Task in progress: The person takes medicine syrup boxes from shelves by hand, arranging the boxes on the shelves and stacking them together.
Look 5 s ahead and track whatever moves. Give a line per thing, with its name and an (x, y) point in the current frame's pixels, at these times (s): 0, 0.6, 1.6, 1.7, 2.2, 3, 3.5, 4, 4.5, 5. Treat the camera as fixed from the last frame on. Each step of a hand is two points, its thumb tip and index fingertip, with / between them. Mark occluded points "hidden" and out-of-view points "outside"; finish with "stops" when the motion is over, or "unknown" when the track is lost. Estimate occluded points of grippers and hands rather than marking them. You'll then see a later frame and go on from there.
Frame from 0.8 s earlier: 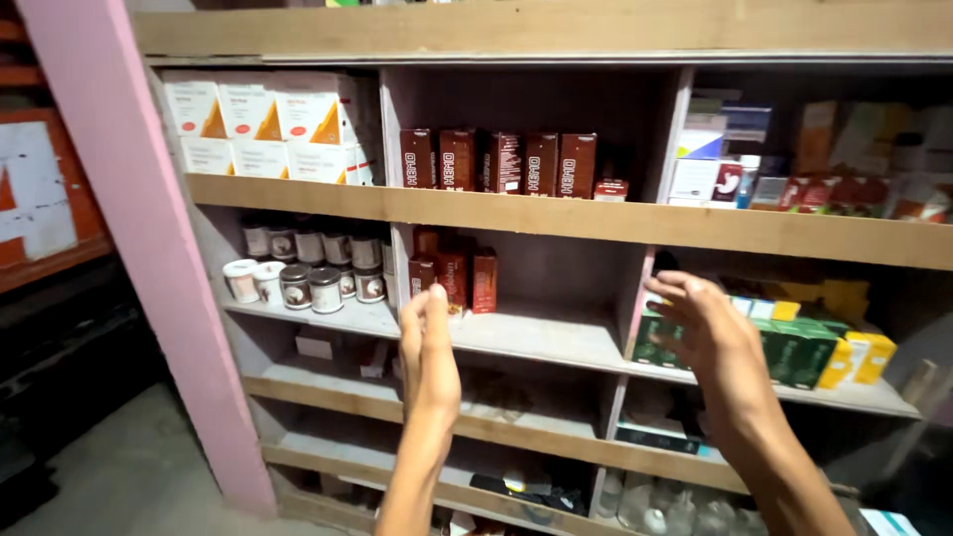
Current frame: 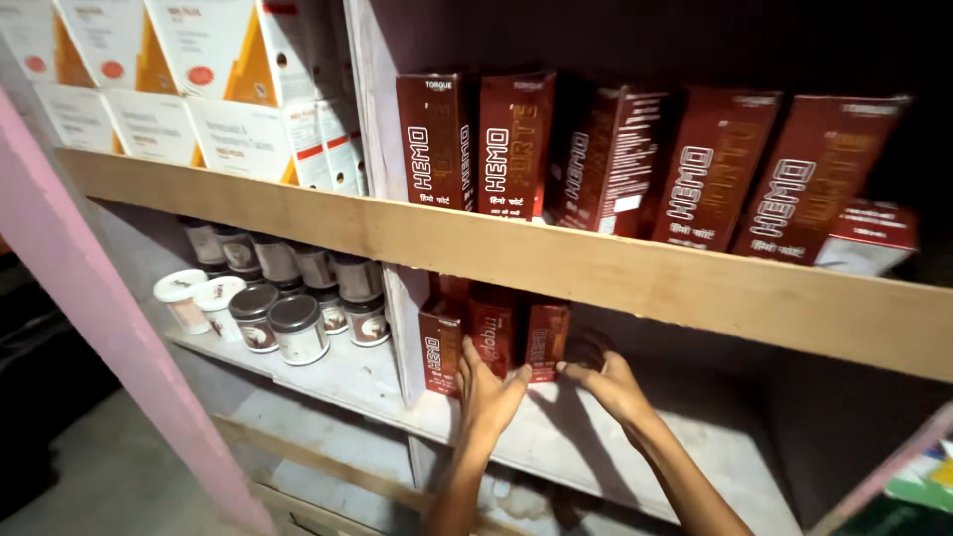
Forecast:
maroon Hemo Forte syrup box: (546, 341) (531, 347) (673, 354) (669, 355) (666, 357) (735, 404) (672, 405) (554, 371) (566, 379) (572, 383)
maroon Hemo Forte syrup box: (441, 351) (441, 351) (441, 351) (441, 351) (441, 351) (441, 351) (441, 351) (441, 351) (440, 326) (446, 326)
red globin syrup box: (490, 331) (492, 338) (489, 300) (489, 299) (506, 311) (619, 340) (628, 344) stops
left hand: (528, 371)/(460, 339) (527, 354)/(478, 333) (526, 342)/(465, 307) (519, 335)/(465, 291) (524, 344)/(497, 315) (648, 318)/(638, 301) (563, 337)/(526, 320) (482, 340)/(417, 315) (488, 346)/(428, 309) (475, 348)/(449, 303)
right hand: (566, 368)/(580, 342) (560, 342)/(577, 313) (665, 359)/(704, 347) (662, 360)/(699, 345) (655, 366)/(693, 350) (715, 406)/(768, 404) (651, 407)/(701, 394) (538, 373)/(587, 348) (550, 385)/(578, 360) (557, 388)/(579, 365)

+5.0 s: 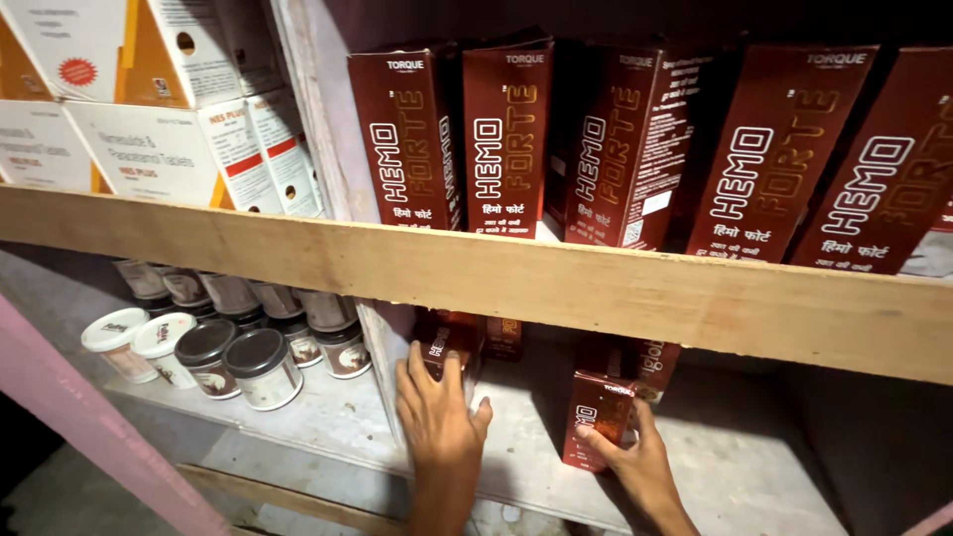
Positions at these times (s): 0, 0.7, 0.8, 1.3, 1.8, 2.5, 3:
maroon Hemo Forte syrup box: (599, 415) (606, 424) (612, 424) (604, 425) (704, 484) hidden hidden
maroon Hemo Forte syrup box: (447, 362) (549, 415) (552, 408) (545, 418) (608, 465) hidden hidden
left hand: (486, 399)/(451, 346) (572, 390)/(525, 360) (580, 388)/(524, 357) (551, 410)/(555, 393) (624, 463)/(622, 444) unknown
right hand: (585, 431)/(608, 399) (592, 437)/(614, 398) (594, 436)/(616, 397) (601, 428)/(604, 402) (733, 483)/(699, 468) unknown

